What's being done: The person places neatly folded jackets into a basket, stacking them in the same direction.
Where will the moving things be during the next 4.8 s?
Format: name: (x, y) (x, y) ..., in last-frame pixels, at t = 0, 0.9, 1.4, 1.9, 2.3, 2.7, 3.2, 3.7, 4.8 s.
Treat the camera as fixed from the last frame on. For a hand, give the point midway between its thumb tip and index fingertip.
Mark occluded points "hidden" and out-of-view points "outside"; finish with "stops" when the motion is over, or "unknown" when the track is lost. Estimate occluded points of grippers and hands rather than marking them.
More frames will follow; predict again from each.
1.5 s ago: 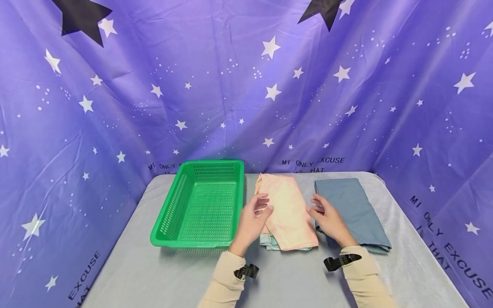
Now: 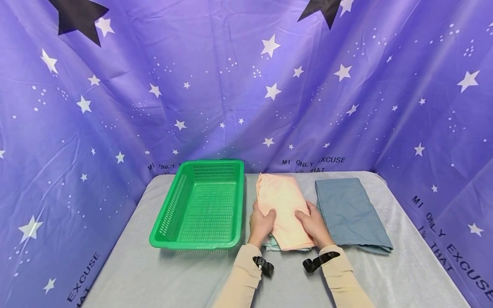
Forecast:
folded peach and mint jacket: (283, 211) (283, 211) (284, 211) (285, 210) (285, 207) (283, 205) (281, 203) (277, 201) (260, 196)
left hand: (267, 205) (279, 209) (279, 207) (279, 202) (276, 198) (272, 194) (269, 192) (264, 189) (247, 183)
right hand: (306, 207) (303, 208) (303, 207) (305, 204) (305, 200) (306, 196) (308, 193) (306, 192) (288, 186)

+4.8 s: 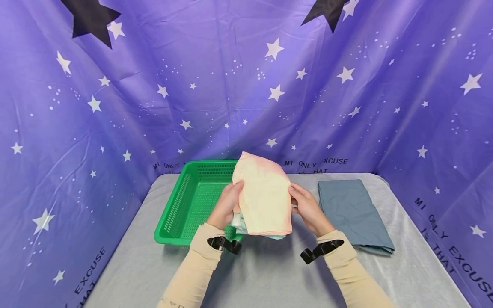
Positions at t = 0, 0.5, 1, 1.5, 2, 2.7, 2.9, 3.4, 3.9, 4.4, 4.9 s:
folded peach and mint jacket: (263, 194) (255, 191) (243, 188) (230, 186) (223, 187) (218, 191) (218, 192) (217, 192) (216, 195) (216, 198) (217, 201)
left hand: (250, 182) (242, 179) (229, 178) (216, 175) (208, 177) (205, 181) (206, 183) (208, 184) (209, 189) (211, 200) (204, 196)
right hand: (291, 186) (281, 184) (268, 181) (253, 180) (242, 182) (238, 183) (238, 183) (237, 185) (233, 191) (232, 198) (225, 207)

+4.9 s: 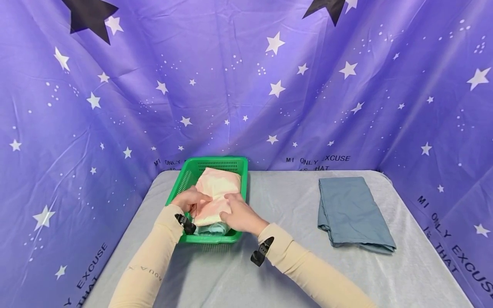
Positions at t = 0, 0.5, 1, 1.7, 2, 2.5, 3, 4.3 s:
left hand: (204, 194) (202, 191) (208, 188) (227, 177) (250, 183) (287, 203) (318, 219) (331, 210)
right hand: (225, 205) (226, 222) (227, 226) (264, 203) (293, 202) (333, 201) (372, 210) (389, 213)

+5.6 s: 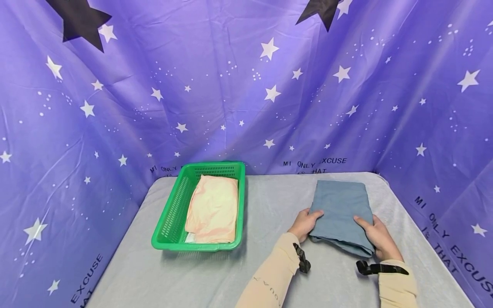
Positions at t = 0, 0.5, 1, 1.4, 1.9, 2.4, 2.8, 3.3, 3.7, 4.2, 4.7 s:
folded blue-gray jacket: (341, 215) (339, 215) (337, 215) (337, 213) (327, 211) (316, 209) (310, 207) (303, 204) (296, 203) (289, 201) (281, 198)
left hand: (324, 210) (326, 211) (326, 212) (325, 208) (313, 207) (303, 206) (297, 204) (290, 202) (284, 201) (276, 199) (266, 194)
right hand: (365, 215) (363, 214) (360, 213) (361, 212) (351, 210) (341, 207) (335, 204) (327, 201) (320, 199) (312, 197) (305, 194)

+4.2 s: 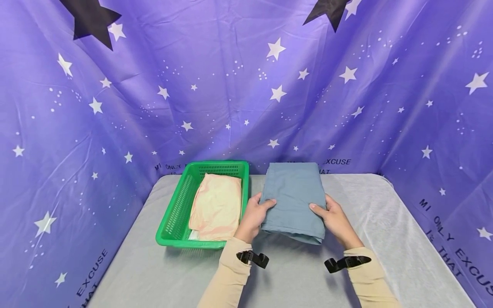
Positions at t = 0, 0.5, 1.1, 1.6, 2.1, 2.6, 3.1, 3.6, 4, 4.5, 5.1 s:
folded blue-gray jacket: (293, 200) (285, 198) (274, 195) (261, 195) (247, 194) (234, 193) (227, 192) (224, 191) (220, 193) (218, 196) (216, 201)
left hand: (280, 198) (270, 193) (258, 191) (245, 190) (231, 188) (218, 187) (213, 187) (209, 186) (205, 187) (204, 189) (200, 193)
right hand: (316, 197) (309, 194) (298, 193) (285, 193) (270, 194) (260, 194) (255, 193) (251, 193) (247, 196) (245, 199) (243, 204)

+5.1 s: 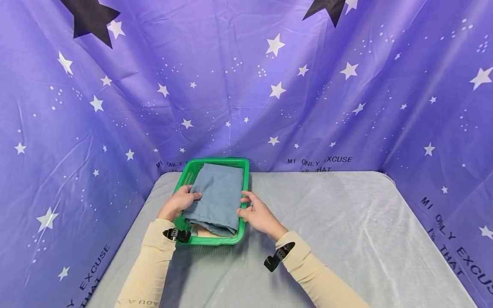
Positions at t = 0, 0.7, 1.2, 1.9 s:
left hand: (200, 190) (198, 200) (208, 193) (218, 196)
right hand: (242, 201) (235, 209) (231, 209) (232, 205)

